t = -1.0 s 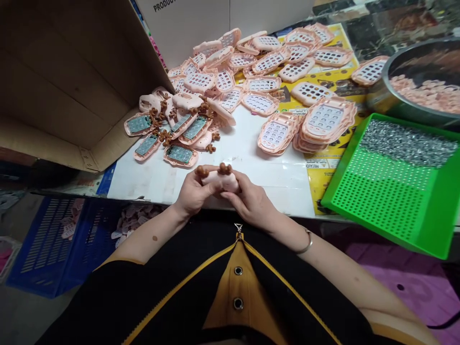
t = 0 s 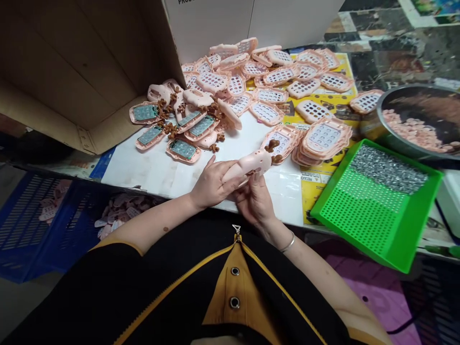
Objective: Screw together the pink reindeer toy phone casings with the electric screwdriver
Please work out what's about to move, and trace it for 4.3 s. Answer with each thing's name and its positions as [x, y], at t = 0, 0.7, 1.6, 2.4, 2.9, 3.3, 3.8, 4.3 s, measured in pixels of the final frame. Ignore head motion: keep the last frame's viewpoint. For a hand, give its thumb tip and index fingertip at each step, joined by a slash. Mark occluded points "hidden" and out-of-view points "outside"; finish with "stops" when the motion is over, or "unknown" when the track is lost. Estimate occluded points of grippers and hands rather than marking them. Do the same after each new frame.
pink reindeer toy phone: [248, 167] [255, 174] [302, 190] [303, 189] [302, 191] stops
dark electric screwdriver: [446, 251] [446, 251] outside outside outside outside hidden hidden
left hand: [245, 179]/[242, 164] [261, 160]/[266, 163] [319, 186]/[317, 179] [319, 188]/[317, 180] [320, 190]/[318, 181] [320, 192]/[319, 182] [321, 192]/[320, 183] [317, 194]/[316, 184]
right hand: [252, 172]/[245, 168] [285, 211]/[282, 212] outside [452, 160]/outside [423, 178]/[444, 162] [430, 167]/[456, 153] unknown

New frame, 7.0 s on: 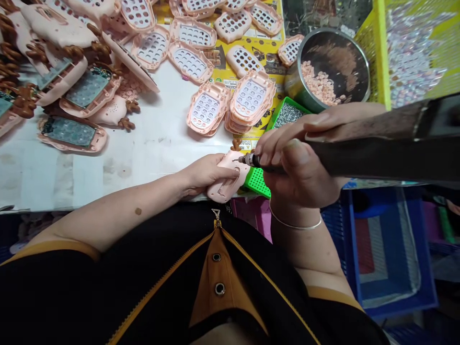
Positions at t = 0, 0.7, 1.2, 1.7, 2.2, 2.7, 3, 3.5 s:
pink reindeer toy phone: [229, 176] [227, 179] [230, 170] [232, 167] [229, 162] stops
dark electric screwdriver: hidden hidden [428, 139] [421, 139] [392, 218] [379, 220] [382, 224] [412, 147]
left hand: [244, 176]/[240, 170] [242, 176]/[240, 172] [243, 168]/[242, 151] [243, 165]/[239, 147] [240, 160]/[234, 141] stops

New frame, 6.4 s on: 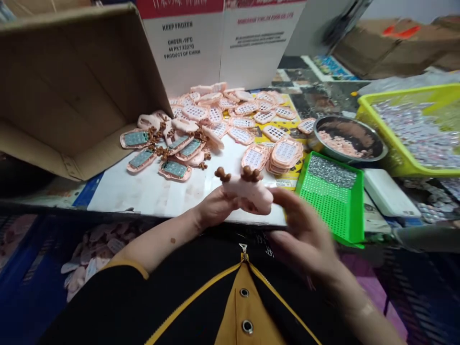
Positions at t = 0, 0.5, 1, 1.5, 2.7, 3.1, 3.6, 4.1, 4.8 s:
pink reindeer toy phone: [246, 193] [212, 194] hidden hidden hidden hidden hidden hidden hidden
pink antlered casing with circuit board: [142, 159] [142, 159] [142, 159] [130, 168] [219, 183] [207, 180] [203, 190] [208, 197] [205, 186]
pink front casing with white keypad: [254, 156] [254, 156] [254, 156] [254, 156] [255, 157] [240, 169] [228, 188] [234, 193] [238, 192]
left hand: [247, 200]/[256, 183] [216, 193]/[218, 192] [127, 174]/[123, 167] [144, 173]/[119, 157] [204, 166]/[229, 173] [198, 164]/[216, 169] [194, 171]/[215, 182] [196, 176]/[223, 188] [198, 175]/[211, 173]
right hand: [268, 228]/[264, 194] [216, 209]/[213, 198] [214, 207]/[212, 207] [218, 206]/[216, 206] [253, 175]/[252, 175] [249, 189]/[242, 188] [239, 209]/[232, 212] [248, 188]/[220, 191] [251, 199]/[229, 190]

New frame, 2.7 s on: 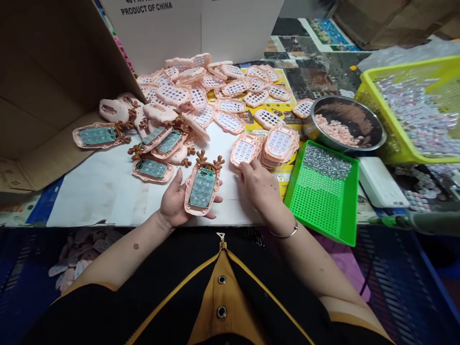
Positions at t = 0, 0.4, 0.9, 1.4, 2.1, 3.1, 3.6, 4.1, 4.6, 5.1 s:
pink antlered casing with circuit board: [203, 187] [186, 186] [181, 201] [186, 214] [184, 202] [201, 193] [202, 195] [202, 194] [207, 200] [219, 196]
pink front casing with white keypad: [244, 150] [227, 167] [214, 193] [219, 202] [224, 199] [209, 193] [211, 195] [210, 195] [208, 205] [217, 203]
left hand: [184, 168]/[214, 174] [174, 170]/[198, 171] [170, 178]/[197, 190] [170, 190]/[207, 196] [171, 191]/[192, 179] [209, 192]/[202, 168] [213, 199]/[204, 174] [217, 196]/[203, 174] [211, 197]/[210, 186] [221, 194]/[214, 179]
right hand: [242, 172]/[241, 171] [237, 190]/[230, 188] [227, 216]/[219, 220] [235, 198]/[204, 198] [239, 210]/[215, 195] [199, 218]/[202, 189] [200, 223]/[202, 190] [200, 224]/[201, 191] [209, 211]/[207, 209] [216, 204]/[214, 190]

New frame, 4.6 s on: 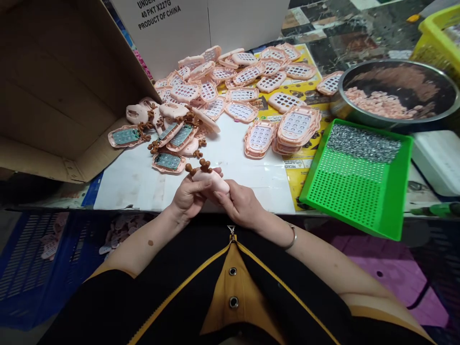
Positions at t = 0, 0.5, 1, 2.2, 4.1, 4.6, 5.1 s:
pink antlered casing with circuit board: [211, 182] [221, 178] [230, 173] [260, 181] [287, 184] stops
pink front casing with white keypad: [213, 188] [221, 186] [233, 178] hidden hidden hidden hidden
dark electric screwdriver: [447, 209] [447, 209] [447, 209] [447, 209] outside outside outside
left hand: [214, 180]/[216, 172] [222, 176]/[219, 164] [235, 177]/[233, 162] [270, 168]/[271, 169] [304, 180]/[304, 173] stops
right hand: [214, 194]/[216, 194] [222, 187]/[222, 176] [232, 178]/[224, 167] [401, 211]/[373, 207] [406, 149]/[429, 121] unknown

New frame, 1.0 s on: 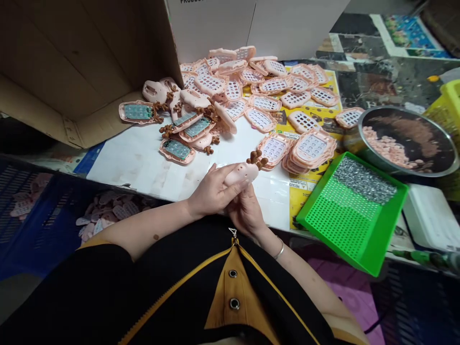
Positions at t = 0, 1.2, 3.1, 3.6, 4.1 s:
pink antlered casing with circuit board: [241, 175] [267, 190] [290, 199] stops
dark electric screwdriver: [446, 260] [446, 260] outside outside outside
left hand: [247, 181]/[246, 166] [281, 180]/[280, 181] [308, 199]/[307, 193] stops
right hand: [243, 181]/[233, 168] [399, 250]/[372, 240] [429, 196]/[455, 175] unknown

